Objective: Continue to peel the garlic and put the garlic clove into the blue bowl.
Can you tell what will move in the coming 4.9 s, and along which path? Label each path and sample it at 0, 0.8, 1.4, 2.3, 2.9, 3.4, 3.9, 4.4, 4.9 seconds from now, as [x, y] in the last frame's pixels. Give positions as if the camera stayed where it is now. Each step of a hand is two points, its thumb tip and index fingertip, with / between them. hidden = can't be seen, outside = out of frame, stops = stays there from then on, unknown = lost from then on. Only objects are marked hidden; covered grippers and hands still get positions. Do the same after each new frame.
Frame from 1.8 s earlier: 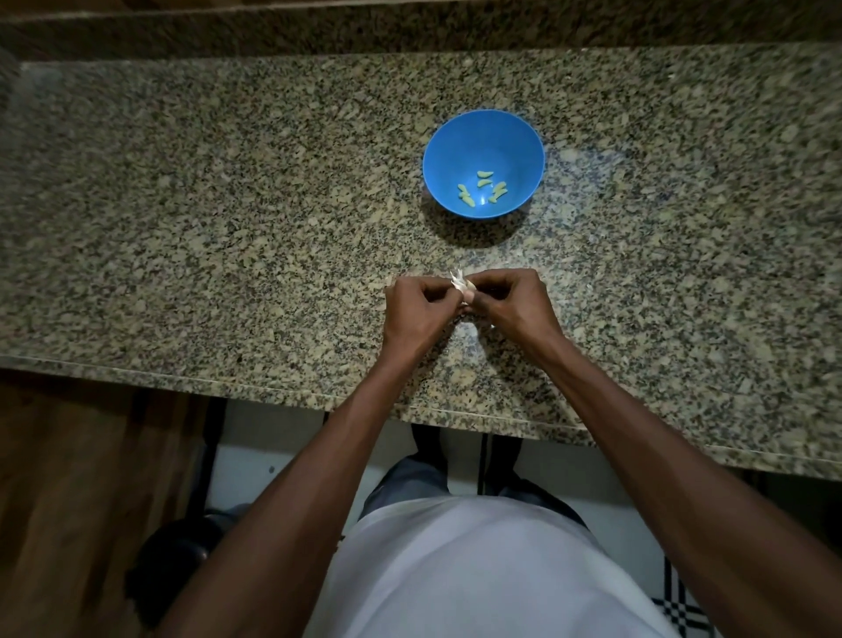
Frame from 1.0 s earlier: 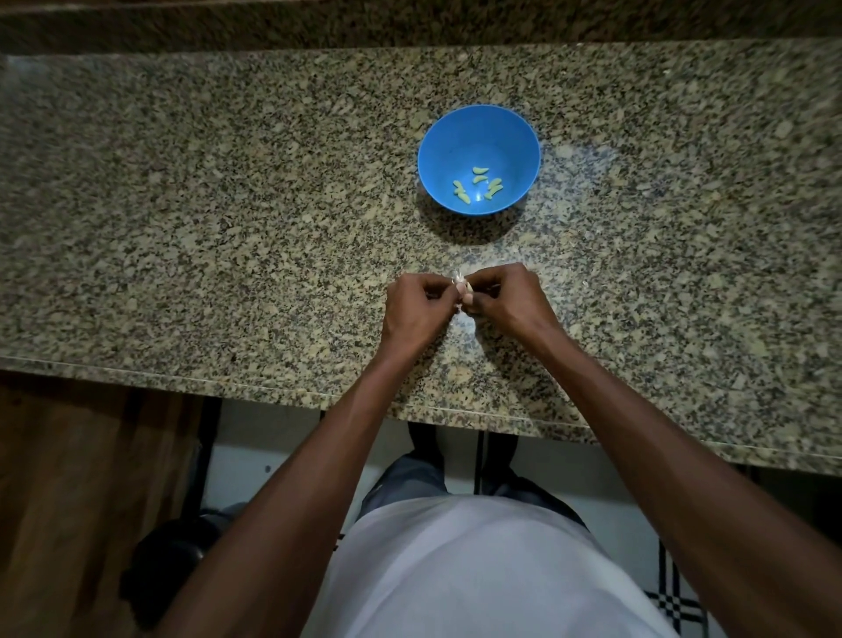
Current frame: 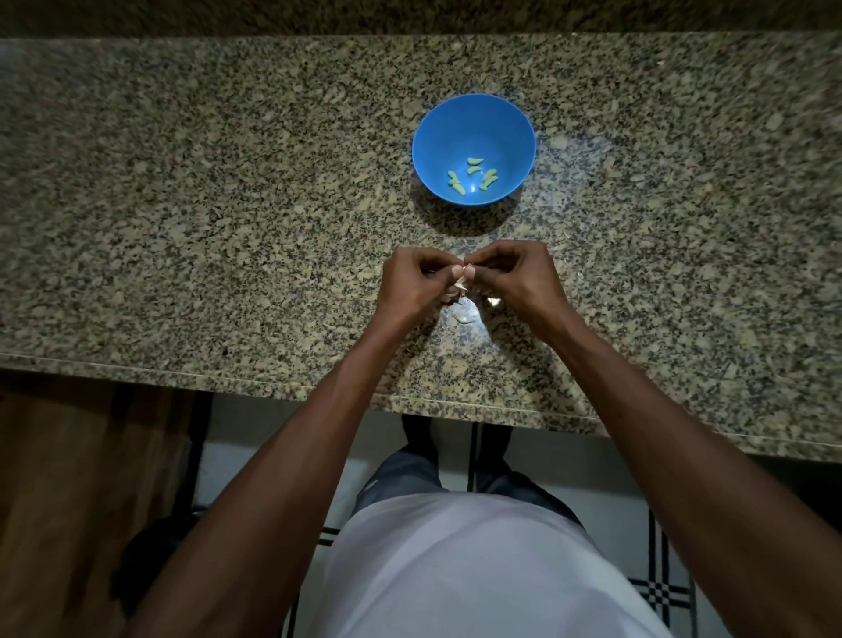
left hand: [466, 269]/[457, 265] [426, 269]/[432, 258] [475, 281]/[468, 273] [457, 272]/[451, 262] [424, 273]/[418, 258] [422, 274]/[419, 260] [456, 266]/[465, 254] [459, 270]/[461, 276] [469, 276]/[480, 282]
right hand: [462, 272]/[471, 266] [478, 260]/[477, 268] [476, 278]/[477, 280] [481, 276]/[482, 275] [490, 277]/[493, 294] [494, 270]/[489, 289] [474, 275]/[468, 274] [482, 272]/[473, 267] [499, 278]/[484, 263]

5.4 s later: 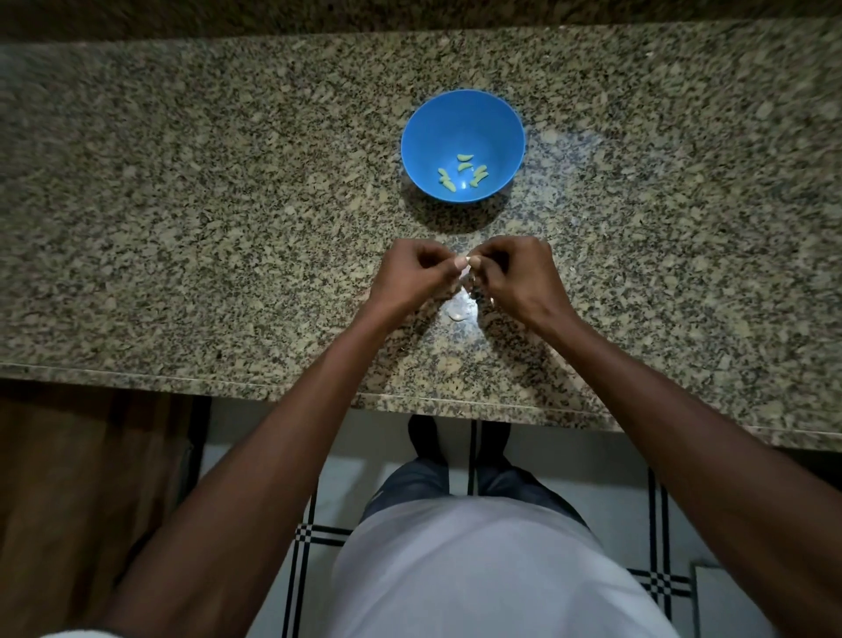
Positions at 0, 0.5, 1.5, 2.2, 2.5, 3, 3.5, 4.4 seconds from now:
slim garlic clove: [468, 260] [461, 262] [460, 271] [467, 259] [473, 258] [480, 257] [489, 262] [492, 275]
left hand: [462, 262]/[457, 268] [448, 254]/[453, 256] [452, 266]/[451, 267] [461, 260]/[459, 261] [468, 259]/[468, 257] [479, 264]/[472, 262] [491, 265]/[482, 269] [491, 278]/[478, 276]
right hand: [480, 259]/[471, 261] [474, 258]/[471, 268] [470, 267]/[466, 269] [471, 262]/[468, 254] [475, 259]/[481, 247] [484, 258]/[487, 250] [491, 269]/[492, 255] [502, 282]/[494, 274]

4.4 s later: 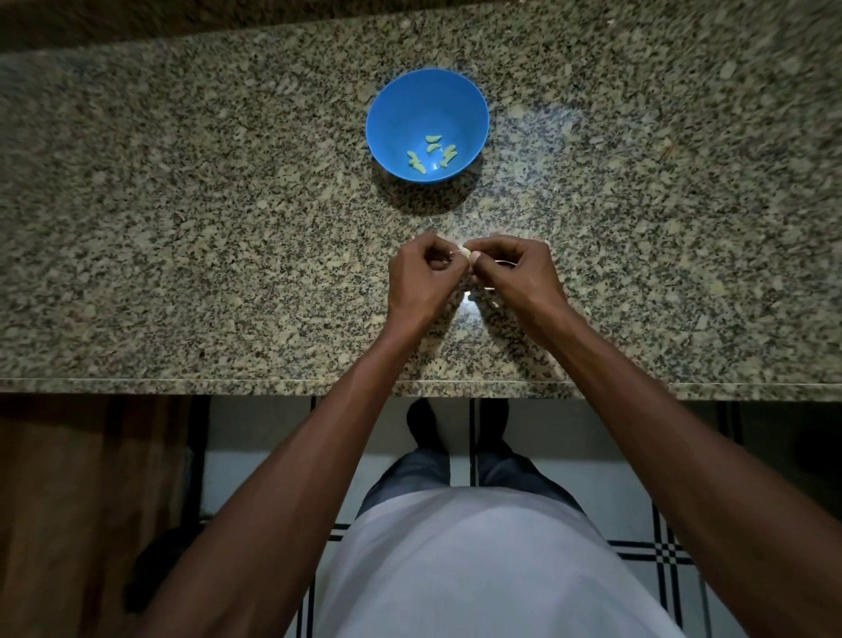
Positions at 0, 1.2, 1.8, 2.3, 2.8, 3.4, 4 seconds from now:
slim garlic clove: [466, 253] [464, 304] [464, 302] [465, 307] [460, 308] [470, 299] [487, 221]
garlic skin: hidden hidden hidden hidden [441, 298] [447, 310] [452, 325]
left hand: [465, 255]/[452, 255] [454, 309]/[454, 305] [454, 303]/[456, 305] [451, 305]/[453, 308] [442, 308]/[448, 309] [439, 318]/[427, 321] [416, 319]/[419, 305]
right hand: [476, 258]/[467, 251] [466, 307]/[467, 306] [472, 307]/[467, 305] [471, 323]/[462, 318] [468, 320]/[459, 323] [471, 304]/[474, 301] [493, 224]/[485, 215]

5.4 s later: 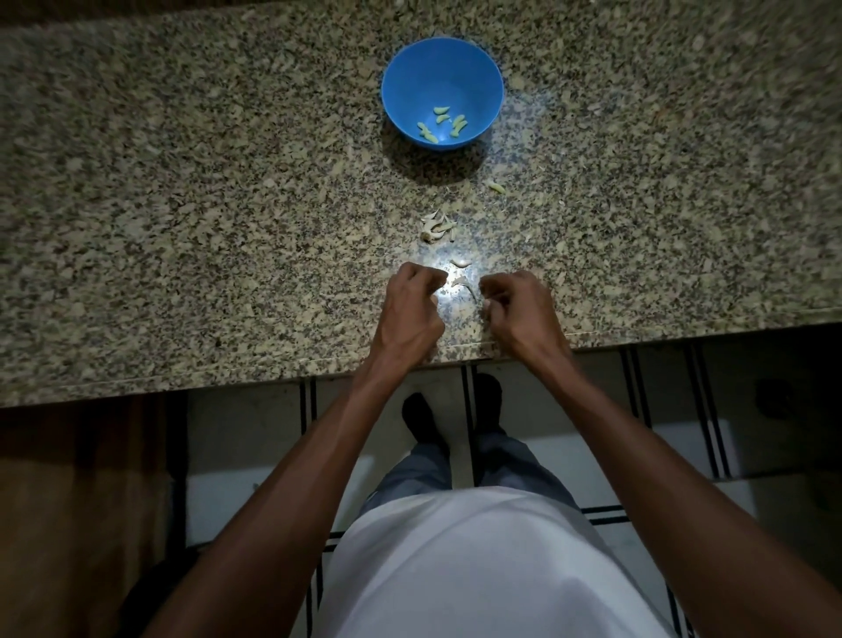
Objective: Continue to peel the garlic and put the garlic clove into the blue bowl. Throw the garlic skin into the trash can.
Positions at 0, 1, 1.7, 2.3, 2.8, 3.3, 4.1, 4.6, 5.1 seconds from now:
garlic skin: [468, 289] [532, 286] [510, 273] [503, 276] [312, 379] outside outside hidden hidden
left hand: [428, 301]/[443, 278] [460, 305]/[465, 280] [481, 301]/[493, 306] [477, 324]/[493, 316] [267, 400]/[254, 403] outside outside unknown
right hand: [497, 301]/[487, 295] [536, 278]/[534, 274] [523, 266]/[520, 262] [521, 270]/[517, 268] [301, 378]/[296, 379] outside outside [187, 628]/[179, 636] outside/[169, 634]

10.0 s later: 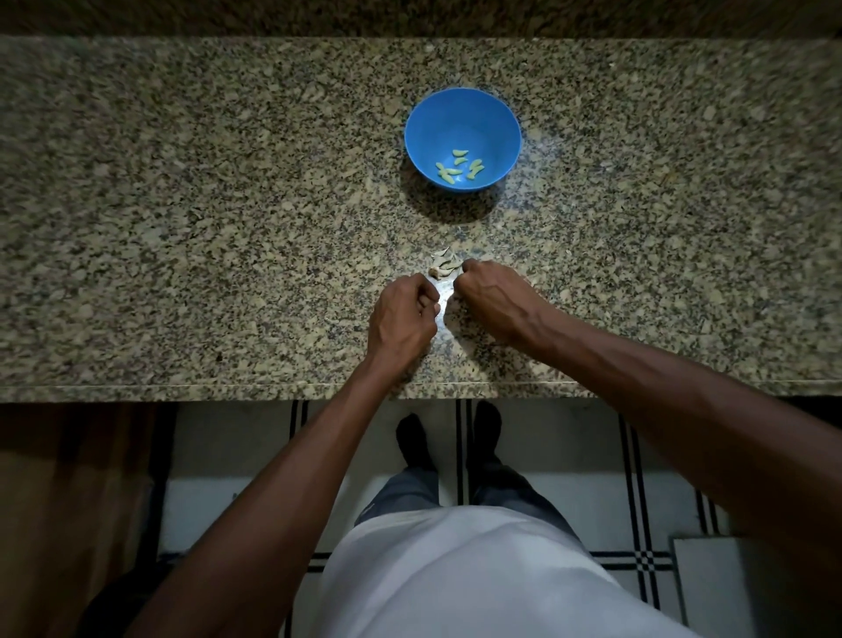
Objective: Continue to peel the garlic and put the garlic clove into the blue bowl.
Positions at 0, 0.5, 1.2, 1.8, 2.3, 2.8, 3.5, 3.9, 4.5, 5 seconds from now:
curved garlic clove: [437, 305] [441, 301] [470, 294] [470, 286] [468, 287] [469, 287] [467, 285] [474, 283] [477, 293] [467, 279]
left hand: [429, 302]/[434, 299] [436, 298]/[437, 292] [467, 294]/[466, 297] [470, 283]/[467, 292] [463, 291]/[462, 290] [465, 284]/[465, 282] [463, 285]/[470, 289] [480, 285]/[471, 286] [480, 299]/[472, 297] [464, 285]/[463, 287]
right hand: [469, 285]/[474, 293] [477, 286]/[478, 295] [479, 292]/[474, 291] [479, 289]/[479, 289] [480, 291]/[475, 286] [479, 288]/[475, 300] [479, 285]/[481, 300] [479, 284]/[479, 291] [484, 284]/[482, 286] [474, 279]/[468, 276]

